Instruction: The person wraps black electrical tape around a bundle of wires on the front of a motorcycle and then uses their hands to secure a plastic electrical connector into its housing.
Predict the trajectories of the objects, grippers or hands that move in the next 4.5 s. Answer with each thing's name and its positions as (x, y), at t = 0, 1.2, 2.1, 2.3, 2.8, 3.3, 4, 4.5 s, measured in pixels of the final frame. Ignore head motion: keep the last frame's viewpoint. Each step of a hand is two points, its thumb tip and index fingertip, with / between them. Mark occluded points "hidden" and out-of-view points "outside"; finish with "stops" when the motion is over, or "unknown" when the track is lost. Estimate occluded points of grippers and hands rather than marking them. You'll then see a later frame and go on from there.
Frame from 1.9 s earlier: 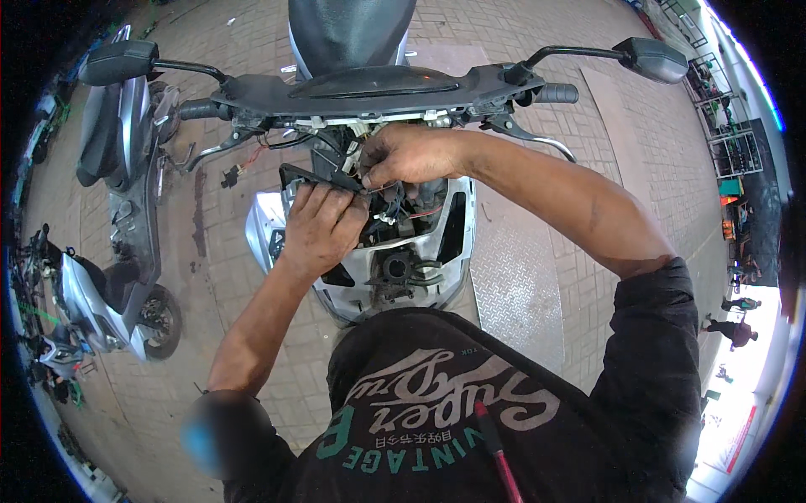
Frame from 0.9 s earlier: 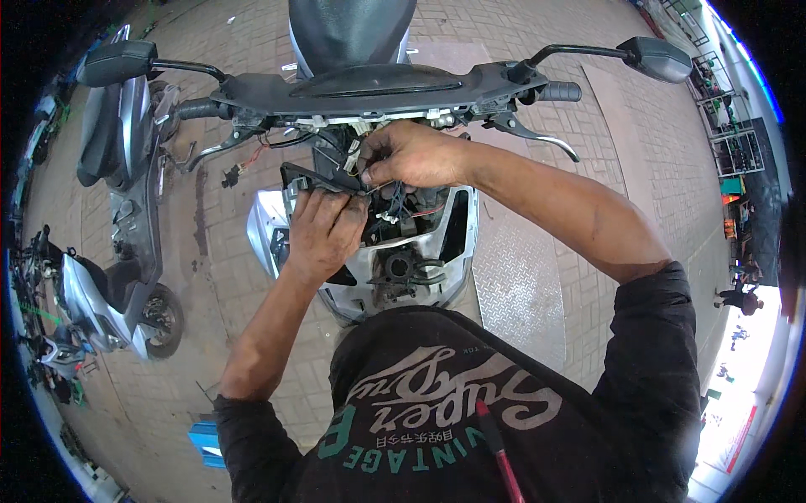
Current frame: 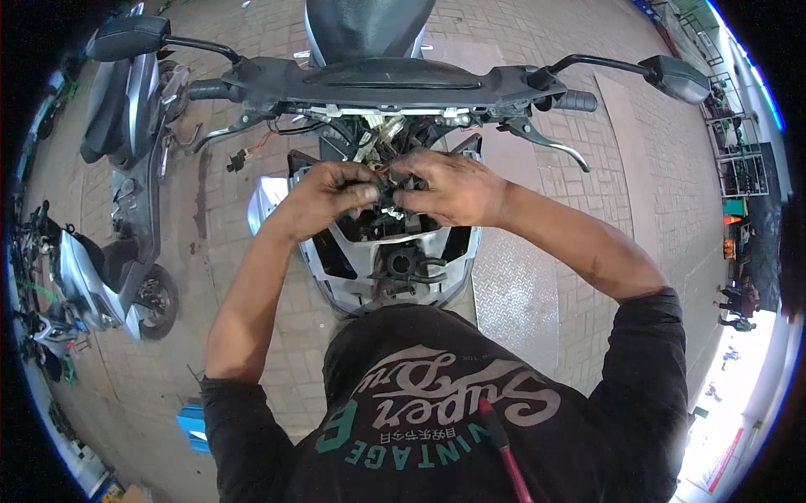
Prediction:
black taped wire bundle: (385, 190) (388, 181) (401, 187) (402, 184) (394, 181) (400, 178) (397, 186) (393, 188)
left hand: (375, 195)/(377, 191) (378, 194)/(369, 181) (381, 209)/(389, 192) (380, 212)/(391, 196) (381, 194)/(374, 172) (387, 197)/(391, 178) (384, 205)/(393, 192) (384, 207)/(389, 195)
right hand: (424, 204)/(401, 198) (403, 191)/(393, 161) (418, 195)/(407, 179) (416, 191)/(411, 171) (409, 194)/(404, 163) (405, 184)/(410, 163) (410, 195)/(401, 175) (406, 197)/(396, 184)

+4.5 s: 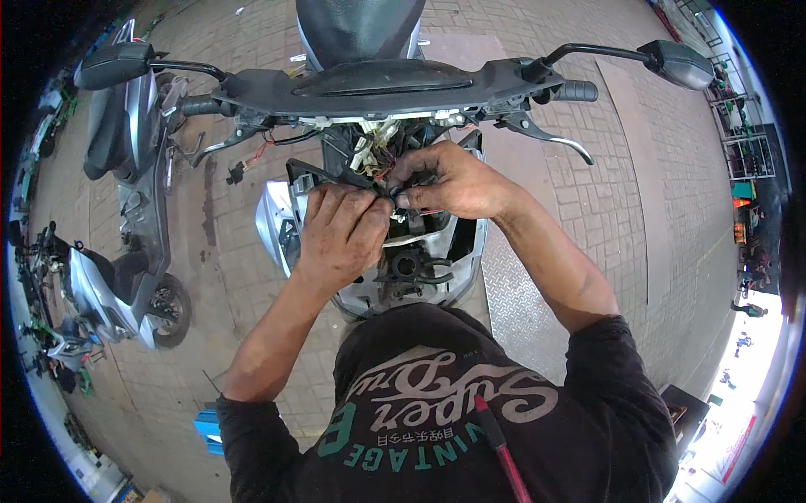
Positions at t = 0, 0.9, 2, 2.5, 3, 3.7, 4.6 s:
small white plastic connector: hidden hidden hidden hidden (391, 223) (398, 238) (510, 203)
left hand: (381, 213)/(384, 203) (368, 207)/(364, 187) (381, 181)/(383, 177) (379, 199)/(377, 188) (390, 225)/(388, 214) (397, 239)/(401, 230) (360, 260)/(361, 258)
right hand: (403, 202)/(392, 189) (397, 192)/(395, 183) (417, 187)/(407, 170) (416, 197)/(410, 183) (425, 216)/(416, 206) (423, 235)/(407, 215) (495, 202)/(489, 190)

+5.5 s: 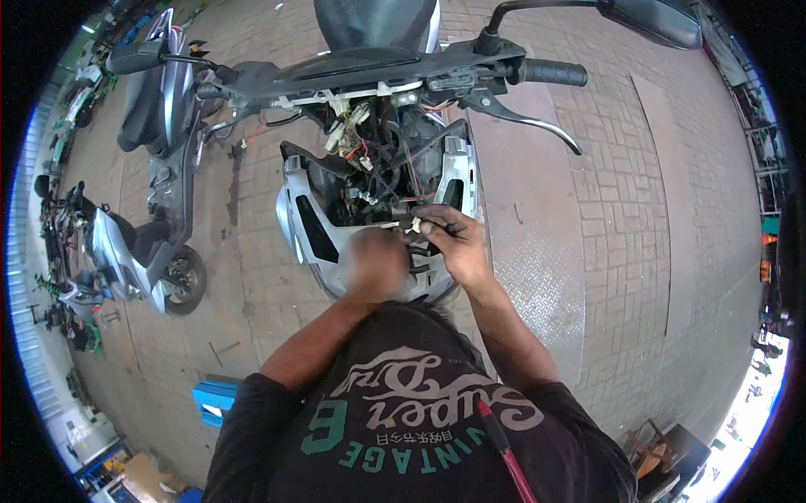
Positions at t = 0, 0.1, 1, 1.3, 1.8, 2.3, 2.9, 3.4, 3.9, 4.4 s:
small white plastic connector: (417, 224) (411, 226) (403, 221) (403, 209) (401, 202) (392, 192) (401, 192) (386, 190) hidden hidden
black plastic connector housing: hidden hidden (370, 242) (365, 219) (358, 204) (367, 203) (380, 199) (371, 199) (402, 227) (404, 263)
left hand: (396, 252)/(389, 235) (394, 256)/(387, 235) (382, 237)/(373, 225) (347, 216)/(356, 197) (341, 212)/(357, 197) (354, 206)/(352, 198) (376, 206)/(378, 191) (376, 209)/(363, 196) (291, 141)/(298, 143) (374, 167)/(385, 164)
right hand: (423, 226)/(415, 212) (418, 226)/(411, 211) (408, 221)/(403, 208) (415, 210)/(413, 195) (415, 208)/(410, 188) (402, 201)/(406, 175) (409, 199)/(411, 180) (391, 220)/(393, 175) (412, 238)/(413, 212) (385, 268)/(408, 246)

